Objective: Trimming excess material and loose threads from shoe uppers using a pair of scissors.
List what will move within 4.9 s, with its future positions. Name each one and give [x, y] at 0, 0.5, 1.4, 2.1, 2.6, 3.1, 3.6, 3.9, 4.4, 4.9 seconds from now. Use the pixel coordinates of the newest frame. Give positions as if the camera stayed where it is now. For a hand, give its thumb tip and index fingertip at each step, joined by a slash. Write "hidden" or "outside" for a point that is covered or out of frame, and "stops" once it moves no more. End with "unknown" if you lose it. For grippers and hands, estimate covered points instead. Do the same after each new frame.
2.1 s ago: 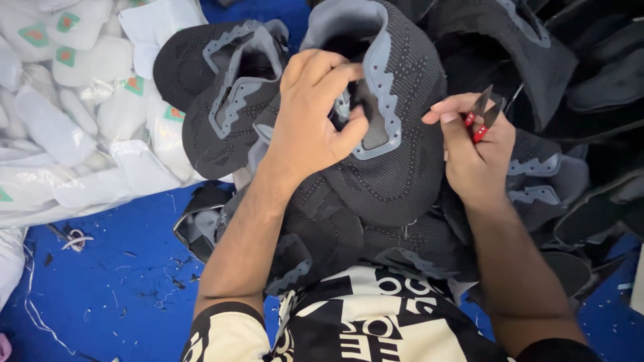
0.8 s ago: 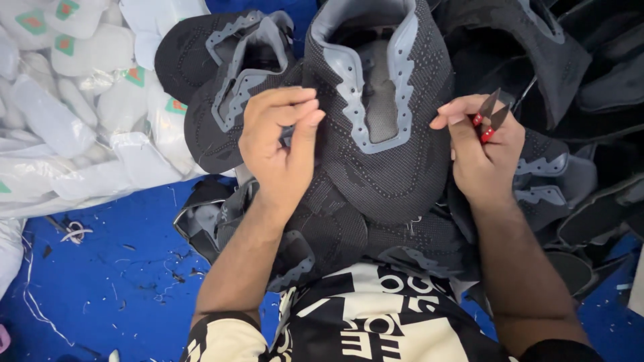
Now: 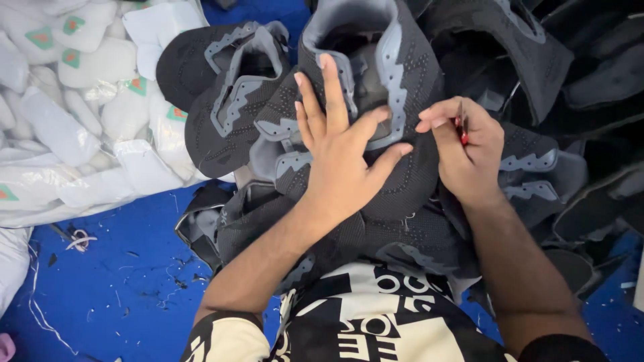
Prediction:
red-handled thread snips: [463, 128] [476, 135] [498, 150] [537, 157] [434, 152] [434, 164] [441, 152] [434, 169] [476, 169] [440, 163]
black shoe upper with grey trim: [372, 106] [384, 99] [395, 103] [390, 104] [372, 94] [354, 101] [371, 100] [371, 99] [372, 100] [380, 104]
left hand: [406, 150]/[388, 115] [414, 163]/[397, 109] [321, 139]/[372, 113] [382, 157]/[389, 143] [358, 159]/[371, 126] [358, 144]/[371, 111] [360, 143]/[375, 119] [370, 145]/[394, 125] [365, 150]/[382, 126] [374, 154]/[387, 129]
right hand: [438, 118]/[431, 118] [451, 118]/[449, 114] [462, 125]/[473, 124] [545, 139]/[530, 114] [427, 163]/[436, 163] [431, 170]/[435, 173] [441, 163]/[445, 173] [419, 181]/[439, 170] [480, 168]/[462, 166] [421, 173]/[442, 162]

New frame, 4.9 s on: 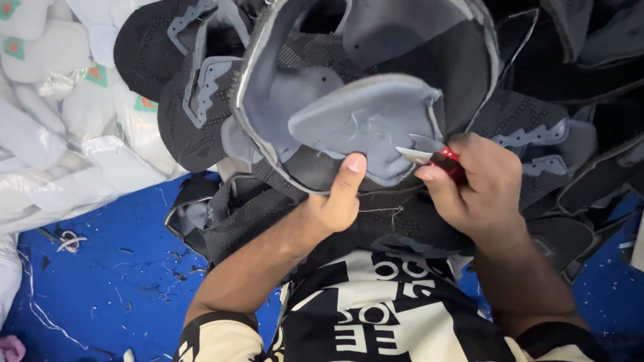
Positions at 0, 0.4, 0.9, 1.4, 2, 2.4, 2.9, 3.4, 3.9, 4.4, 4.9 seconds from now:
red-handled thread snips: [437, 157] [516, 181] [634, 248] [526, 184] [472, 170] [494, 170] [459, 154] [449, 158] [466, 161] [449, 153] [446, 144]
black shoe upper with grey trim: [364, 96] [365, 92] [451, 137] [444, 148] [416, 147] [421, 139] [423, 138] [424, 141] [420, 131] stops
left hand: [361, 156]/[374, 123] [353, 148]/[363, 107] [404, 185]/[414, 137] [377, 194]/[416, 121] [373, 160]/[376, 143] [378, 146]/[384, 134] [380, 162]/[373, 141] [384, 160]/[388, 153] [377, 134]/[386, 122] [388, 143]/[391, 124] [391, 161]/[391, 138]
right hand: [416, 169]/[438, 155] [484, 199]/[500, 162] [625, 213]/[602, 169] [486, 165]/[476, 167] [443, 171]/[466, 180] [468, 187]/[515, 164] [432, 173]/[480, 152] [425, 160]/[460, 152] [447, 177]/[478, 150] [428, 170]/[466, 147] [426, 151]/[440, 140]

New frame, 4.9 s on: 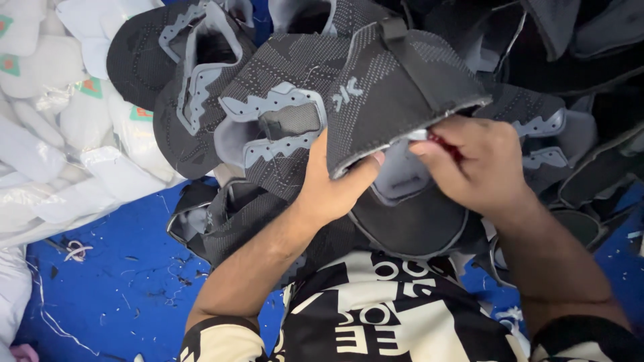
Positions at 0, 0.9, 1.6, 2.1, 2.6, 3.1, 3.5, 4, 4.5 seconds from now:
red-handled thread snips: [433, 138] hidden hidden [540, 126] [471, 131] [462, 128] [456, 136] [485, 125] [556, 232]
left hand: [379, 159]/[378, 135] [317, 131]/[368, 99] [315, 132]/[367, 97] [320, 131]/[366, 98] [318, 128]/[364, 97] [347, 134]/[358, 104] [362, 131]/[368, 116] [375, 147]/[376, 138] [329, 125]/[356, 90]
right hand: [413, 147]/[427, 134] [468, 200]/[444, 194] [484, 154]/[469, 141] [518, 82]/[516, 97] [452, 145]/[488, 134] [443, 145]/[472, 126] [436, 153]/[472, 132] [485, 138]/[494, 153] [492, 253]/[542, 223]

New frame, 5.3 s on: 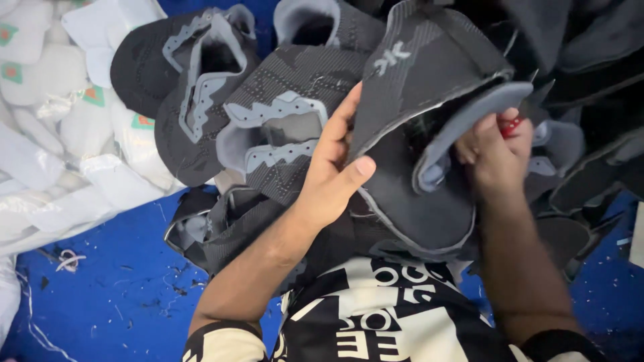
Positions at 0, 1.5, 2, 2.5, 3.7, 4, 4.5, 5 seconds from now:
red-handled thread snips: [513, 123] outside outside [371, 9] outside outside outside outside
black shoe upper with grey trim: [428, 131] outside outside outside outside outside outside outside
right hand: [486, 114]/[483, 133] outside unknown

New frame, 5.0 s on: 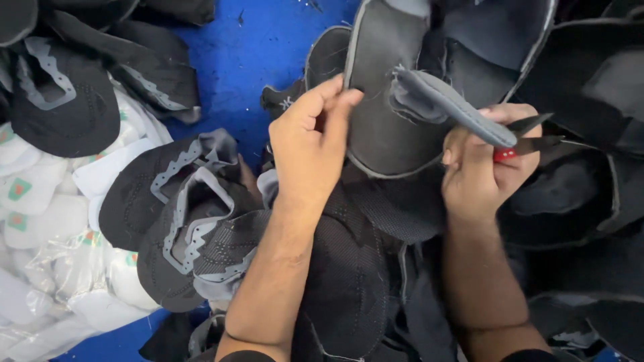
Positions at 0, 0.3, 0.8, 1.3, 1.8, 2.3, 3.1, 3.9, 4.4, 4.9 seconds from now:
red-handled thread snips: [521, 144] [549, 126] [548, 146] [503, 196] [481, 114] [408, 105] [411, 105] [415, 117] [493, 94] [507, 110]
black shoe upper with grey trim: [438, 75] [437, 92] [434, 84] [415, 98] [293, 68] [264, 74] [282, 72] [313, 74] [318, 74] [415, 60]
left hand: [356, 97]/[333, 56] [260, 79]/[281, 82] [350, 90]/[349, 113] [346, 107]/[400, 96] [343, 101]/[318, 54] [318, 94]/[277, 56] [349, 107]/[312, 62] [362, 121]/[334, 73] [361, 122]/[334, 73] [423, 171]/[426, 123]
right hand: [487, 125]/[491, 119] [522, 111]/[506, 122] [515, 127]/[507, 121] [498, 201]/[474, 158] [442, 92]/[450, 74] [395, 115]/[414, 117] [401, 113]/[419, 120] [396, 125]/[420, 133] [487, 97]/[462, 84] [461, 94]/[447, 85]

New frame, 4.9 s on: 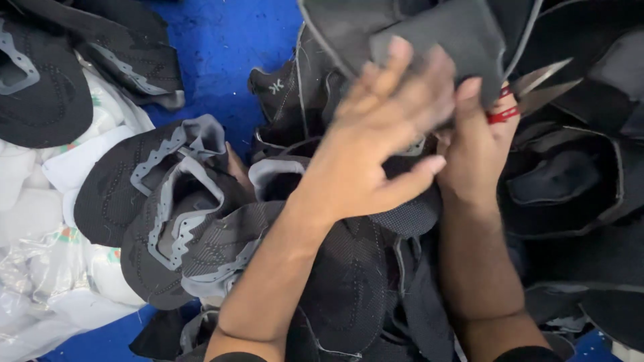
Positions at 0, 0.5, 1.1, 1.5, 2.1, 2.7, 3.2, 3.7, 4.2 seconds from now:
red-handled thread snips: [518, 97] [539, 102] [531, 91] [541, 83] [524, 68] [542, 81] [496, 77] [506, 69] [529, 60]
black shoe upper with grey trim: [423, 40] [450, 50] [314, 54] [412, 115] [402, 66] [422, 63] [357, 276] hidden hidden
left hand: [430, 161]/[436, 110] [418, 146]/[425, 123] [321, 90]/[324, 51] [380, 101]/[371, 101] [297, 61]/[343, 36] [313, 59]/[323, 16] [416, 246]/[436, 233] [304, 36]/outside [343, 74]/[286, 26]
right hand: [471, 79]/[455, 69] [503, 73]/[482, 59] [532, 90]/[479, 72] [532, 95]/[450, 79] [510, 73]/[467, 69] [512, 73]/[520, 26] [530, 42]/[507, 46] [535, 44]/[516, 47] [529, 42]/[494, 55]

